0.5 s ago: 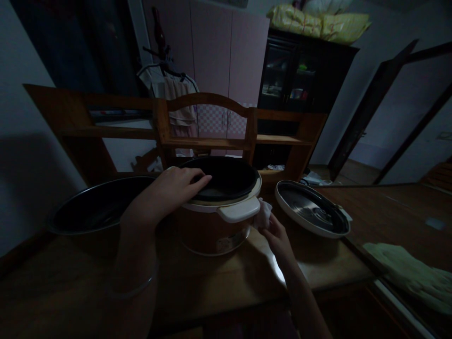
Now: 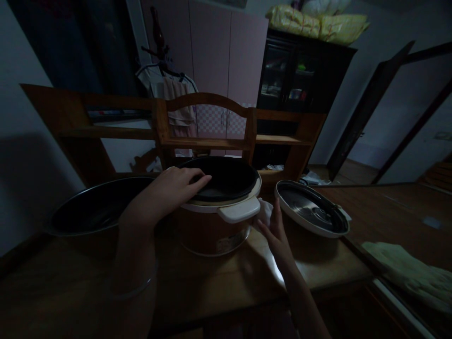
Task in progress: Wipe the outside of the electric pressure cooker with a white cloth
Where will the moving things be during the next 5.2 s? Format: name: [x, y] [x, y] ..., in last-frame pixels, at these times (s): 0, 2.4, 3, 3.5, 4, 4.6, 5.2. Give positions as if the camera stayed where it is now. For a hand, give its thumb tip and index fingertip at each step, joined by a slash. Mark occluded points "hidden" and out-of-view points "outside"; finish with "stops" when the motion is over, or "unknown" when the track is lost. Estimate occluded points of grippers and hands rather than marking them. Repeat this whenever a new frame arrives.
right hand: [261, 221]/[276, 200] [257, 225]/[257, 207] [256, 223]/[251, 223] [263, 220]/[255, 210] [264, 218]/[259, 205] [270, 211]/[261, 203] [269, 212]/[264, 206]

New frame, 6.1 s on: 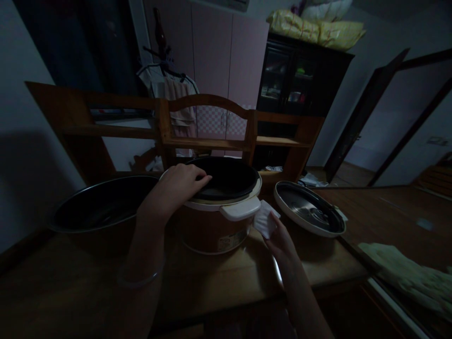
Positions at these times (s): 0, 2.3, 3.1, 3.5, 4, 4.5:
white cloth: hidden [261, 200] [258, 211] [258, 216] [255, 221] [254, 220]

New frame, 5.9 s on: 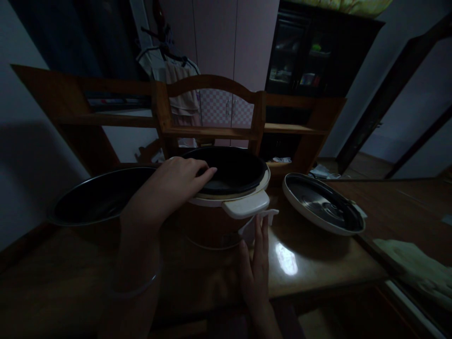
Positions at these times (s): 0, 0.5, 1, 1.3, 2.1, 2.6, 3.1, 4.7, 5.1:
white cloth: [253, 226] [254, 226] [259, 226] [260, 225] [258, 225] [256, 225] [255, 226] [272, 196] [273, 194]
right hand: [246, 243]/[259, 219] [246, 244]/[258, 220] [248, 243]/[267, 221] [251, 243]/[268, 220] [249, 242]/[258, 219] [251, 237]/[261, 216] [265, 225]/[273, 212] [270, 203]/[273, 196] [266, 204]/[266, 192]

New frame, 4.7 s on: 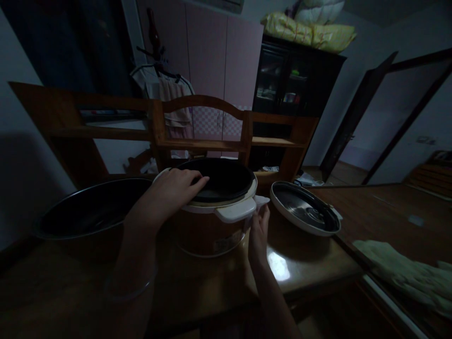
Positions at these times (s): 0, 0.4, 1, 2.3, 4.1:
white cloth: [260, 202] [260, 201] [260, 191] [189, 240] hidden
right hand: [258, 208]/[260, 202] [254, 209]/[254, 199] [258, 200]/[253, 193] [203, 265]/[189, 240] unknown

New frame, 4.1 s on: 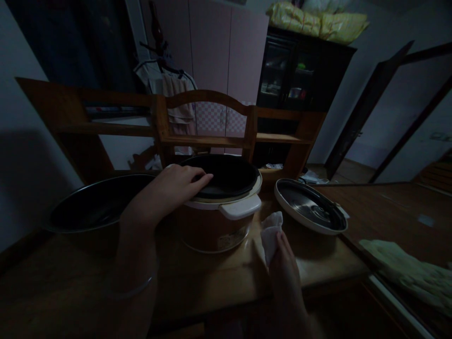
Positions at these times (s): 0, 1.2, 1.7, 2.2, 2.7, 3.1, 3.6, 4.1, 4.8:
white cloth: hidden [235, 249] [211, 268] [242, 247] [231, 230] [213, 248] [242, 225] [207, 235] [196, 230]
left hand: [199, 181]/[210, 176] [203, 181]/[210, 176] [204, 180]/[209, 176] [199, 181]/[211, 177] [204, 179]/[210, 178] [209, 177]/[208, 179] stops

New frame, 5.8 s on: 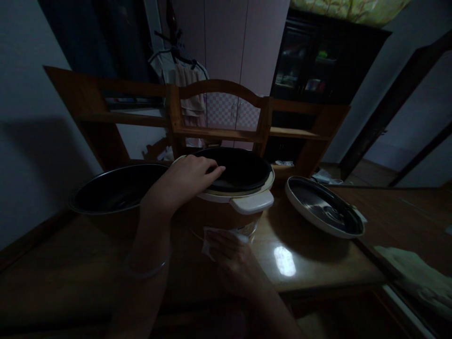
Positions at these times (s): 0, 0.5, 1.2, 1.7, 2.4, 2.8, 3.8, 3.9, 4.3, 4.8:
white cloth: [218, 239] [227, 245] [233, 252] [284, 231] [252, 238] [239, 252] [201, 287] [221, 279] [242, 269] [247, 271]
right hand: [218, 263]/[204, 252] [223, 267]/[212, 259] [238, 274]/[221, 257] [289, 227]/[286, 219] [255, 234]/[254, 227] [241, 251]/[241, 242] [211, 275]/[206, 271] [232, 263]/[223, 263] [255, 253]/[244, 258] [259, 262]/[248, 262]

